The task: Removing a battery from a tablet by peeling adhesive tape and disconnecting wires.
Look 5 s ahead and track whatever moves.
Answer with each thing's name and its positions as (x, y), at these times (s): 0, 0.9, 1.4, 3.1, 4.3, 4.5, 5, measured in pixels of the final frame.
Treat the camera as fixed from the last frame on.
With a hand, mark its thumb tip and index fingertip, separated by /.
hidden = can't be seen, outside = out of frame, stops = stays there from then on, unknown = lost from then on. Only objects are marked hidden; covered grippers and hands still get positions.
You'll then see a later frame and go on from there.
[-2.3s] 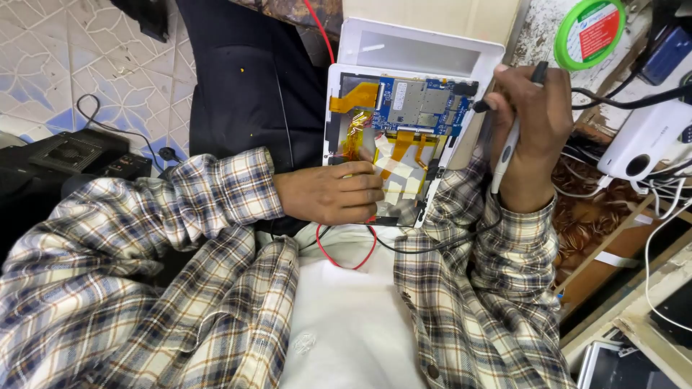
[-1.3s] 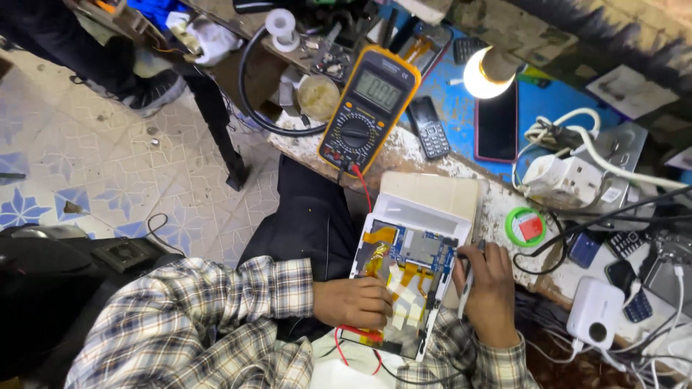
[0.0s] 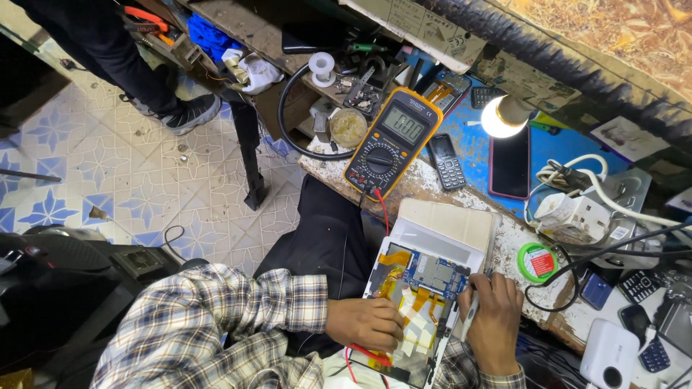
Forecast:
opened white tablet with exposed circuit board: (416, 311) (415, 308) (421, 304) (419, 307) (424, 295) stops
gray-handled precision knife: (471, 311) (504, 296) (502, 305) (502, 340) (460, 337) (460, 335) (454, 341)
left hand: (391, 352)/(395, 345) (389, 352)/(393, 347) (389, 351)/(392, 348) (400, 333)/(401, 326) (410, 318)/(407, 315) stops
right hand: (472, 292)/(472, 284) (504, 269)/(505, 260) (501, 277)/(501, 268) (497, 315)/(497, 310) (441, 310)/(440, 303) stops

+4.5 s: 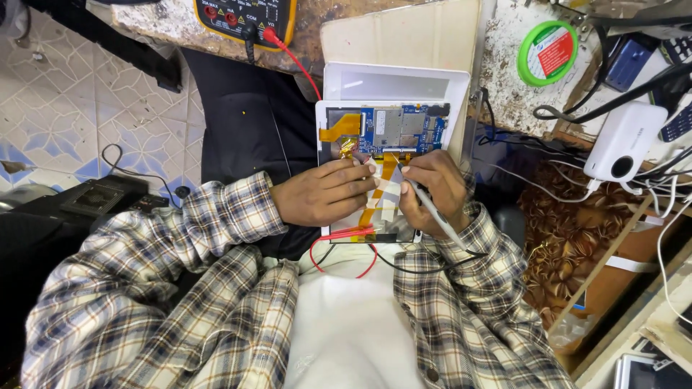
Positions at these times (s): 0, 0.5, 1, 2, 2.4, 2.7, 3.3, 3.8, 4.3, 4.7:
gray-handled precision knife: (430, 207) (425, 213) (427, 212) (439, 211) (447, 216) (440, 224) (434, 211) (432, 208) (453, 213) (453, 221)
left hand: (368, 202)/(364, 199) (368, 202)/(363, 199) (368, 201)/(363, 198) (367, 202)/(365, 198) (364, 205)/(365, 202) (365, 208)/(387, 201) (357, 210)/(382, 208) stops
right hand: (404, 185)/(401, 173) (405, 179)/(398, 169) (403, 186)/(397, 174) (411, 186)/(395, 172) (411, 198)/(391, 186) (400, 209)/(382, 202) (414, 191)/(413, 177) (412, 187)/(409, 174) (431, 188)/(422, 176) (421, 201)/(409, 194)

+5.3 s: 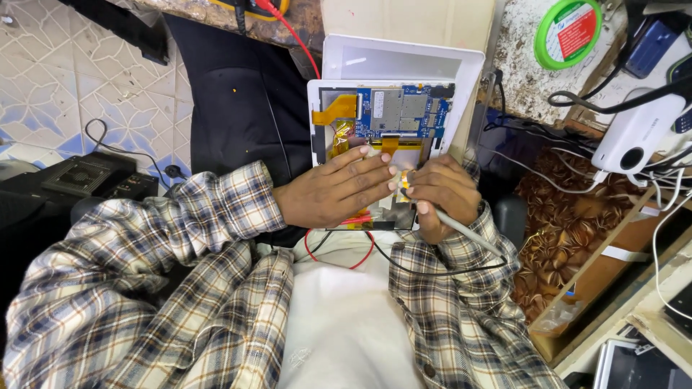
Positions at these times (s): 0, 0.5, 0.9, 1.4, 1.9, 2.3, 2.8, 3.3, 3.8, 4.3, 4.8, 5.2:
opened white tablet with exposed circuit board: (377, 152) (378, 152) (377, 153) (375, 153) (375, 153) (373, 157) (370, 161) (372, 162) (373, 158) (373, 168) (372, 186) (370, 184)
gray-handled precision knife: (455, 225) (460, 203) (443, 206) (421, 211) (423, 205) (440, 201) (424, 192) (413, 228) (424, 237) (445, 224) (439, 235) (436, 230)
left hand: (370, 197)/(398, 185) (371, 194)/(398, 178) (364, 212)/(387, 206) (363, 210)/(385, 206) (362, 209)/(385, 206) (359, 153)/(376, 143) (359, 155)/(369, 153) (370, 157)/(376, 156) (382, 146)/(388, 142) (373, 156)/(376, 152) (366, 149)/(374, 149) (367, 145)/(375, 139)
right hand: (422, 205)/(408, 194) (443, 178)/(436, 162) (416, 179)/(415, 165) (391, 178)/(390, 168) (398, 177)/(395, 162) (432, 170)/(414, 150) (407, 158)/(395, 149) (386, 208)/(375, 198) (404, 243)/(385, 206) (431, 200)/(417, 190) (423, 210)/(411, 203) (423, 206)/(411, 197)

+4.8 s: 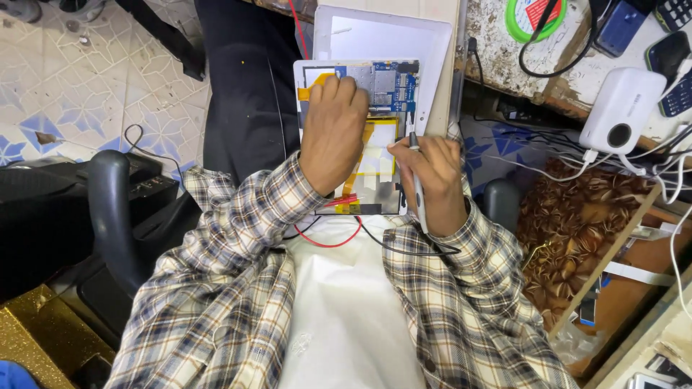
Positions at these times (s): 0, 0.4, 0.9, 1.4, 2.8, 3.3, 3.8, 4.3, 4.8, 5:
gray-handled precision knife: (417, 182) (416, 180) (428, 175) (425, 191) (429, 225) (427, 224) (426, 225) (440, 213) (436, 188) (433, 182)
left hand: (355, 108)/(362, 108) (357, 107)/(363, 100) (364, 117)/(372, 113) (354, 142)/(354, 137) (344, 167)/(348, 158) (343, 163)/(343, 162) (356, 172)/(355, 166) (365, 167)/(367, 162) stops
right hand: (403, 157)/(391, 147) (404, 157)/(392, 146) (416, 152)/(403, 136) (408, 165)/(396, 148) (418, 202)/(399, 194) (414, 201)/(398, 192) (415, 202)/(398, 192) (419, 199)/(421, 188) (418, 181)/(416, 175) (416, 177)/(413, 172)

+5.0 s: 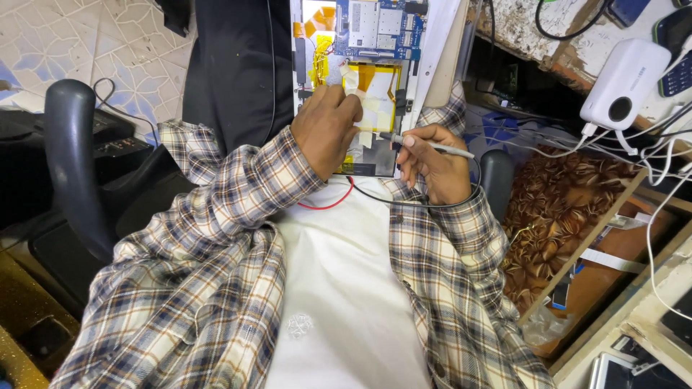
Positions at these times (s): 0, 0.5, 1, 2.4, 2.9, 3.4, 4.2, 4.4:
gray-handled precision knife: (425, 144) (417, 165) (439, 148) (444, 149) (438, 141) (433, 153) (434, 139) (436, 141)
left hand: (355, 130)/(355, 120) (357, 128)/(362, 120) (366, 124)/(372, 128) (379, 118)/(375, 118) (376, 130)/(372, 129) (372, 126)/(371, 124) (370, 127)/(369, 122) (369, 133)/(367, 129)
right hand: (408, 138)/(405, 133) (389, 152)/(389, 144) (421, 134)/(416, 135) (435, 135)/(429, 135) (425, 132)/(416, 129) (406, 141)/(401, 134) (416, 130)/(407, 125) (416, 132)/(408, 126)

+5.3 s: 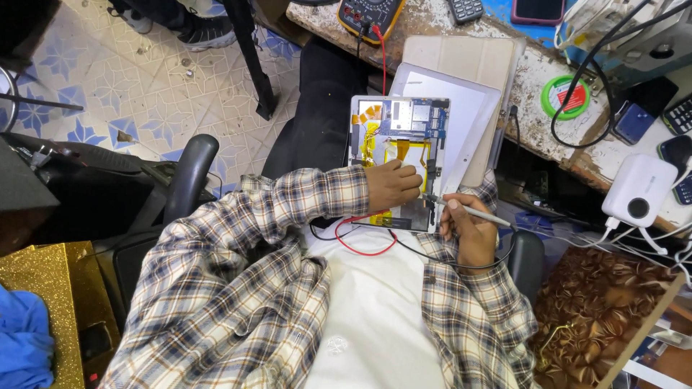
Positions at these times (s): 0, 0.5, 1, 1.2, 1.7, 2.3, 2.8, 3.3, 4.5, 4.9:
opened white tablet with exposed circuit board: (397, 163) (398, 159) (397, 158) (398, 159) (399, 161) (393, 158) (388, 157) (389, 157) (394, 164) (381, 175)
gray-handled precision knife: (468, 211) (469, 210) (472, 210) (472, 212) (471, 213) (464, 214) (428, 234) (484, 218) (510, 219) (471, 223)
left hand: (417, 196)/(412, 193) (407, 202)/(412, 199) (413, 202)/(412, 203) (412, 205)/(409, 204) (406, 197)/(408, 200) (414, 203)/(417, 199) (409, 204)/(411, 204) (414, 206)/(417, 203) (419, 188)/(434, 173) (419, 192)/(433, 162)
right hand: (452, 202)/(446, 197) (456, 201)/(449, 197) (457, 202)/(448, 198) (457, 203)/(448, 199) (456, 204)/(447, 200) (445, 207)/(437, 199) (413, 214)/(409, 206) (469, 202)/(457, 201) (498, 201)/(478, 200) (452, 206)/(466, 184)

